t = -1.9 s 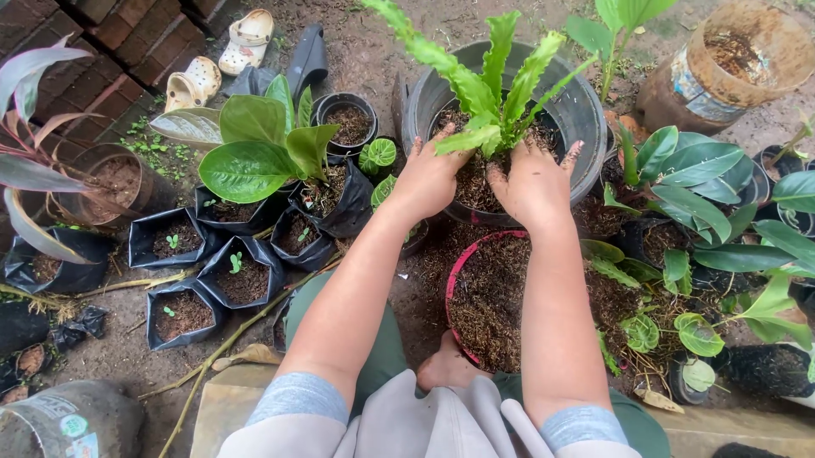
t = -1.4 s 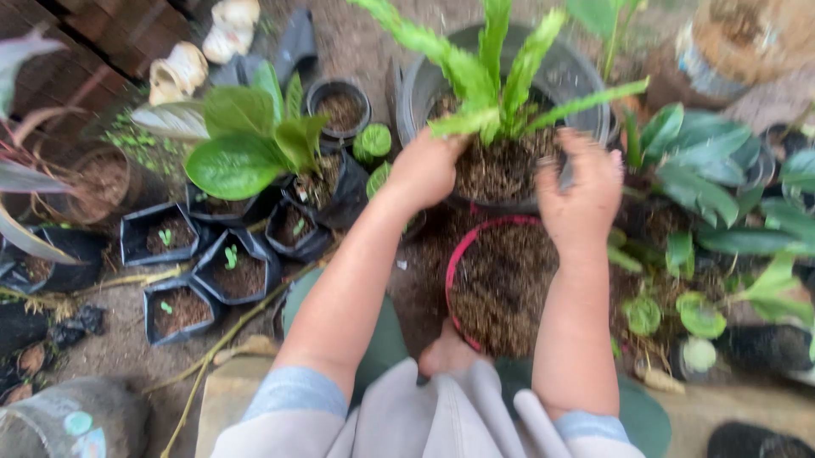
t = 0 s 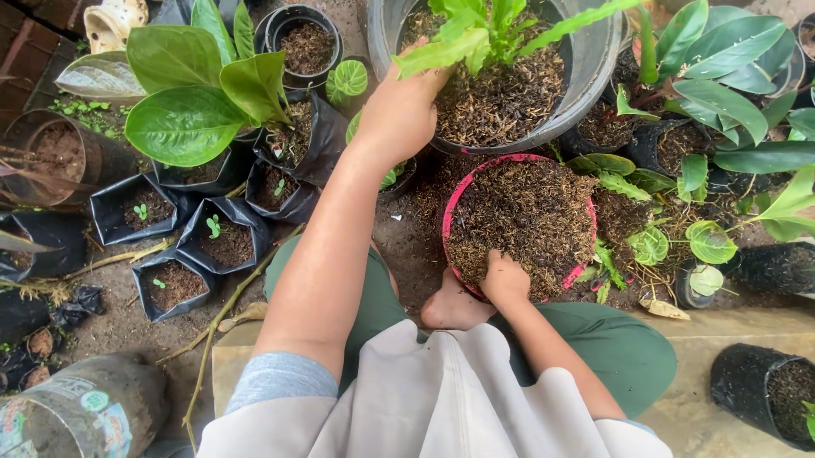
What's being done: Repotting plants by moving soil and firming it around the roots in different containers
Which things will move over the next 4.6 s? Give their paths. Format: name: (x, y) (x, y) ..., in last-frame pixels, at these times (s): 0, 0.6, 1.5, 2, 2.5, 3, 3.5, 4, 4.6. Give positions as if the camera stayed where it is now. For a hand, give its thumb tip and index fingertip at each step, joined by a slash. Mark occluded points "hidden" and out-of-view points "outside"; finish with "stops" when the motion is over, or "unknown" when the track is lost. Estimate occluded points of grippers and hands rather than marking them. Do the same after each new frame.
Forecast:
black pot with green fern: (489, 76) (484, 75) (486, 76) (484, 74) (483, 71) (488, 70) (486, 73) (482, 67) (474, 69)
right hand: (489, 277)/(495, 261) (491, 248)/(489, 244) (493, 252)/(495, 223) (494, 283)/(474, 242) (512, 242)/(501, 200) (482, 201)/(483, 173) (497, 226)/(501, 204) (504, 215)/(517, 198) (531, 98)/(536, 74)

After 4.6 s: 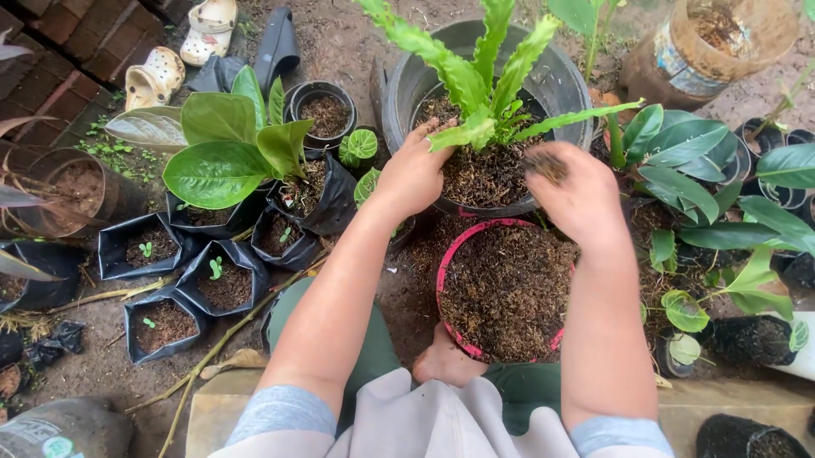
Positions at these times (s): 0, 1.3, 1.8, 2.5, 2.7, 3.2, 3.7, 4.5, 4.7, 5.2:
left hand: (435, 168)/(457, 137) (452, 161)/(460, 137) (467, 171)/(462, 142) (463, 165)/(461, 138) (460, 176)/(457, 141) (463, 179)/(458, 144) (460, 177)/(457, 133) (461, 177)/(453, 163) (457, 174)/(453, 144) (432, 155)/(403, 122)
right hand: (530, 176)/(534, 156) (468, 179)/(467, 163) (489, 191)/(486, 167) (474, 185)/(470, 177) (500, 189)/(500, 177) (531, 143)/(529, 134) (522, 155)/(528, 148) (496, 184)/(490, 171) (554, 160)/(560, 149) (546, 153)/(554, 147)

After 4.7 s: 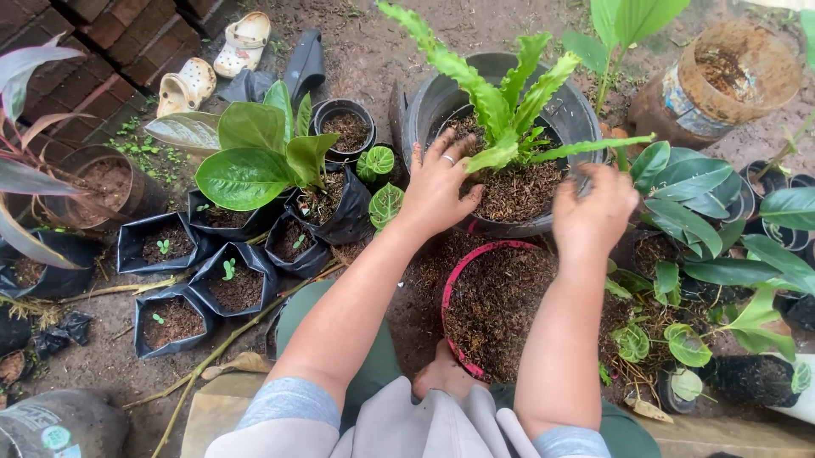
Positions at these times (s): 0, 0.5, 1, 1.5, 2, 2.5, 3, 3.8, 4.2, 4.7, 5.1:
left hand: (477, 187)/(475, 159) (455, 168)/(428, 136) (444, 166)/(436, 122) (438, 171)/(430, 132) (449, 163)/(434, 126) (451, 168)/(434, 127) stops
right hand: (570, 181)/(577, 171) (562, 174)/(569, 169) (529, 197)/(544, 199) (517, 178)/(518, 165) (504, 206)/(513, 190) (536, 215)/(533, 206) (466, 318)/(470, 280) (470, 305)/(463, 280) (472, 308)/(466, 289) (528, 288)/(523, 277) (596, 153)/(591, 144)

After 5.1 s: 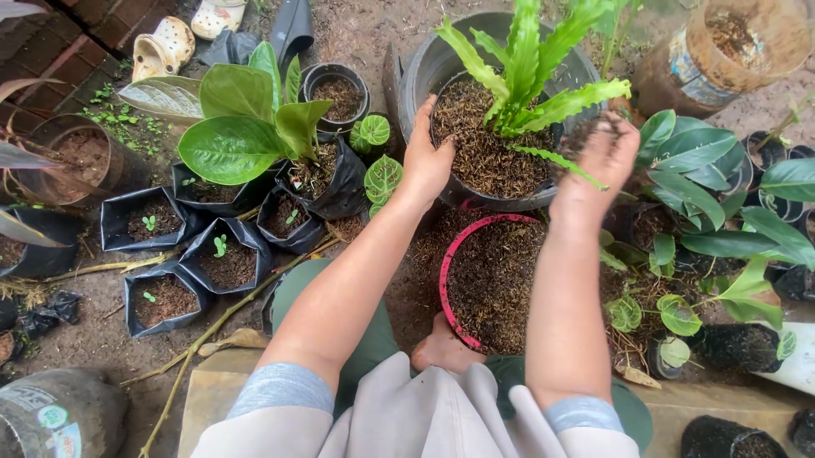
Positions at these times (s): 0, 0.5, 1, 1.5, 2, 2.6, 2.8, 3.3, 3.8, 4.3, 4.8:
left hand: (449, 145)/(432, 96) (451, 142)/(433, 96) (448, 143)/(432, 97) (446, 140)/(430, 95) (452, 141)/(431, 98) (447, 144)/(429, 102) (487, 153)/(431, 98) (465, 161)/(431, 101) (457, 167)/(424, 137) (430, 126)/(429, 96) (441, 159)/(420, 117)
right hand: (608, 125)/(604, 115) (520, 151)/(538, 131) (538, 172)/(557, 141) (504, 188)/(520, 168) (471, 175)/(470, 165) (501, 173)/(520, 164) (489, 181)/(508, 169) (493, 186)/(506, 175) (554, 142)/(555, 144) (537, 179)/(563, 165) (546, 159)/(562, 146)

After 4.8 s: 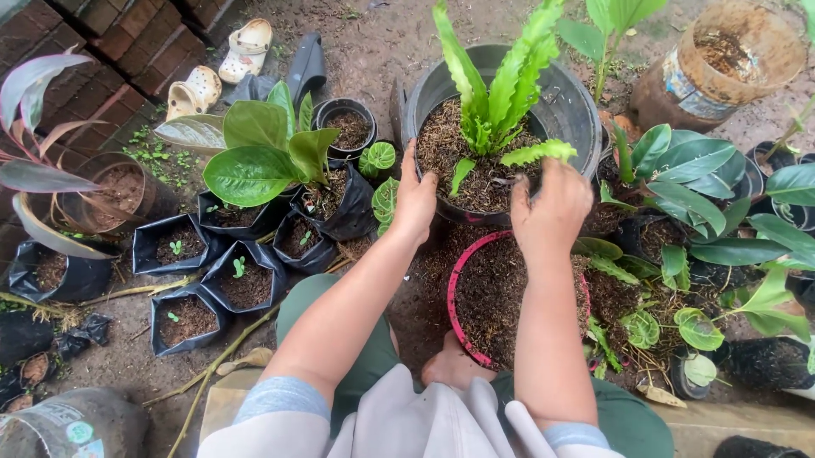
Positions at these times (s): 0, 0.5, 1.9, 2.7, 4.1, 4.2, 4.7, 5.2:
right hand: (526, 169)/(542, 157) (493, 194)/(500, 179) (513, 185)/(509, 184) (588, 221)/(583, 210) (515, 272)/(515, 269) (521, 275)/(523, 278) (577, 128)/(570, 121) (527, 132)/(531, 115)

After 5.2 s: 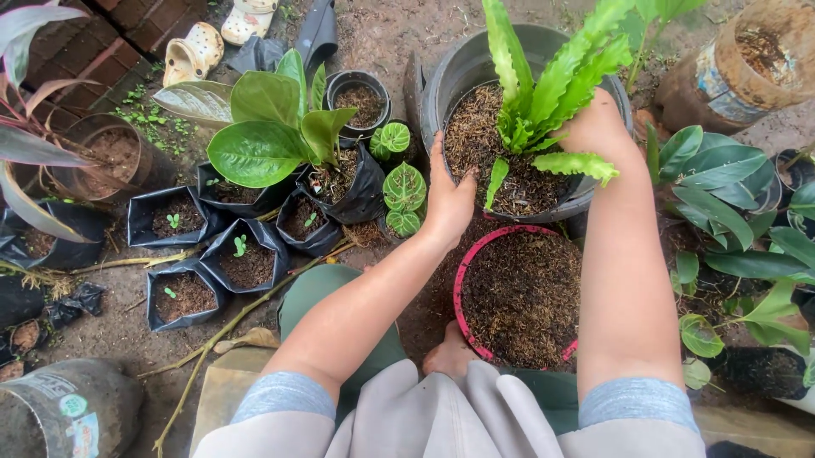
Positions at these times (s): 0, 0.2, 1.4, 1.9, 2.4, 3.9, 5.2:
left hand: (472, 176)/(439, 131) (472, 176)/(439, 131) (473, 174)/(439, 130) (474, 172)/(439, 130) (476, 173)/(442, 132) (460, 150)/(446, 120) (474, 149)/(445, 117)
right hand: (563, 128)/(568, 109) (567, 135)/(570, 119) (544, 188)/(539, 175) (505, 197)/(505, 183) (552, 195)/(549, 184) (583, 185)/(585, 178) (537, 165)/(543, 151)

